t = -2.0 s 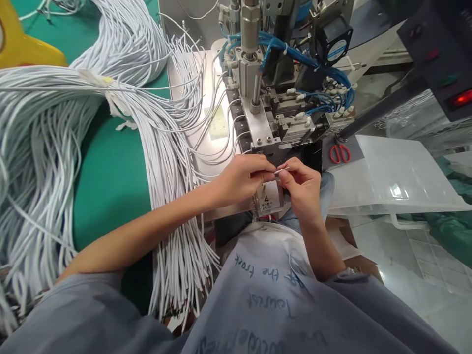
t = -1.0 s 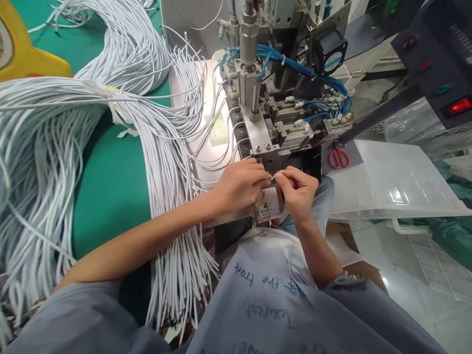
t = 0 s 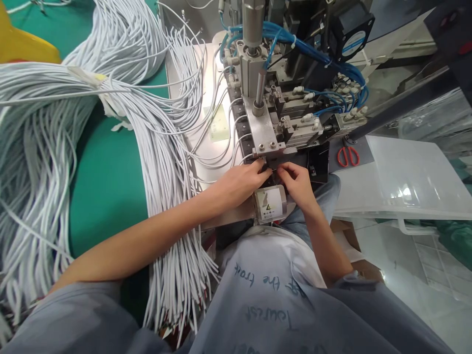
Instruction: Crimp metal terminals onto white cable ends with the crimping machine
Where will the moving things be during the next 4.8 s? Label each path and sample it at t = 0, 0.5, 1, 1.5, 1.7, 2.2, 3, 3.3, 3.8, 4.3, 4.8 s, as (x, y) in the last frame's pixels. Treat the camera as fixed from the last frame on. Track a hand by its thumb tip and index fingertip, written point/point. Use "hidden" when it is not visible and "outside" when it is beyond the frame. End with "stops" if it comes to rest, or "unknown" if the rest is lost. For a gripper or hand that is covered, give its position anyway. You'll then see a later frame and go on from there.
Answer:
white cable: (208, 183) (208, 182) (206, 183) (201, 184) (197, 179) (214, 163) stops
white cable: hidden hidden hidden hidden hidden (206, 230) (204, 185) (204, 183) (205, 189) (205, 185) (206, 182)
left hand: (258, 176)/(268, 172) (256, 177)/(268, 171) (256, 177)/(268, 170) (241, 178)/(242, 187) (237, 170)/(243, 169) (252, 175)/(250, 180) (270, 176)/(275, 183) (268, 175)/(273, 182) (267, 173)/(269, 178) (255, 175)/(262, 173) (257, 176)/(266, 173)
right hand: (277, 170)/(275, 175) (276, 167)/(275, 174) (274, 166)/(274, 172) (290, 166)/(288, 173) (262, 205)/(257, 208) (223, 225)/(214, 229) (279, 176)/(277, 181) (275, 176)/(274, 182) (277, 172)/(273, 181) (277, 170)/(275, 173) (275, 169)/(275, 174)

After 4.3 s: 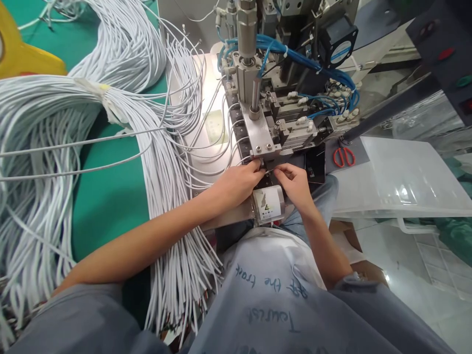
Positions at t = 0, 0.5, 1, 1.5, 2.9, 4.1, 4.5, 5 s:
white cable: (205, 187) (206, 184) (206, 185) (201, 187) (217, 174) stops
white cable: hidden hidden hidden hidden (218, 182) (210, 190) (203, 191) (203, 192)
left hand: (254, 176)/(261, 175) (256, 177)/(264, 174) (256, 177)/(263, 174) (244, 179)/(243, 188) (276, 189)/(284, 194) (267, 182)/(269, 189) (257, 176)/(260, 178) (256, 176)/(268, 172)
right hand: (275, 171)/(273, 174) (273, 170)/(273, 175) (271, 167)/(273, 172) (281, 163)/(284, 174) (293, 187)/(288, 188) (280, 178)/(276, 188) (278, 170)/(273, 174) (273, 168)/(273, 176)

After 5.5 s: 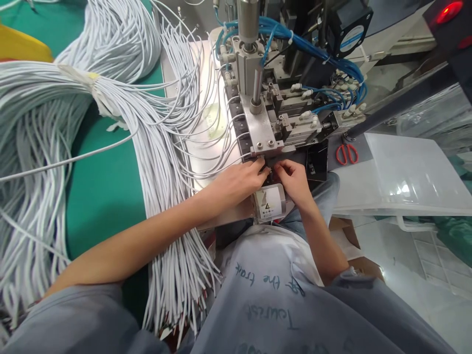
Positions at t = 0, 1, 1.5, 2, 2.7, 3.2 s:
white cable: (199, 191) (216, 175) (205, 179) (196, 183) (195, 181) (198, 171)
left hand: (257, 176)/(267, 170) (236, 175)/(241, 180) unknown
right hand: (276, 164)/(275, 171) (421, 64)/(427, 49) (347, 144)/(348, 141) (370, 170)/(366, 149) (446, 61)/(457, 43) (259, 203)/(250, 202)

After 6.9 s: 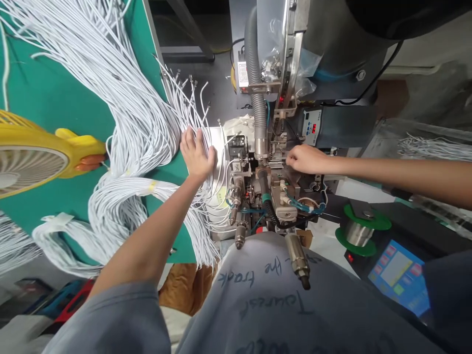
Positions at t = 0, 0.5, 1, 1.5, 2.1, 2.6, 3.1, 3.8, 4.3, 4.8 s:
left hand: (212, 145)/(199, 132) (213, 145)/(198, 132) (214, 147)/(200, 130) (216, 152)/(203, 129) (220, 158)/(203, 135) (215, 149)/(201, 131) (195, 169)/(200, 162) (226, 271)/(224, 269) unknown
right hand: (289, 161)/(288, 166) (288, 159)/(278, 156) unknown

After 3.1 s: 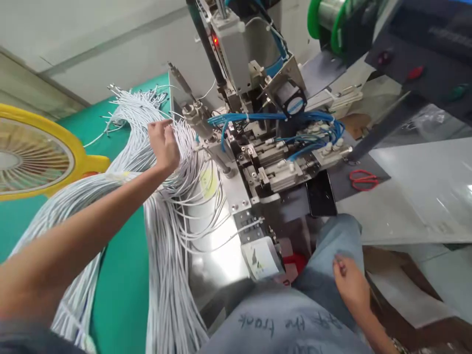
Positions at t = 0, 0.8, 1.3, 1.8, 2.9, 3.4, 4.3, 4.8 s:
white cable: (218, 246) (218, 246) (218, 246) (218, 246) (194, 261) (178, 248) (203, 280) (203, 280)
left hand: (168, 131)/(175, 128) outside unknown
right hand: (337, 264)/(336, 262) (375, 335)/(392, 345) unknown

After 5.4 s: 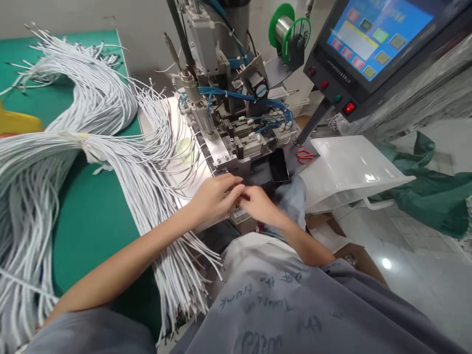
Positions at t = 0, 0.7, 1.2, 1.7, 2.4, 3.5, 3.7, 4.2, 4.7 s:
white cable: (189, 200) (163, 193) (164, 198) (166, 196) (180, 195) (180, 196) (179, 197) (172, 194) (190, 191)
left hand: (243, 185)/(244, 183) (223, 179)/(226, 182) (223, 181)/(224, 187) (225, 180)/(224, 185) (226, 186)/(230, 184) (224, 186)/(233, 180) (220, 189)/(226, 187) (205, 184)/(211, 181) (241, 203)/(240, 206)
right hand: (233, 198)/(233, 204) (226, 176)/(224, 175) (225, 175)/(223, 182) (228, 177)/(228, 186) (237, 176)/(237, 180) (236, 176)/(239, 179) (235, 177)/(242, 183) (218, 226)/(220, 233) (218, 234)/(216, 239)

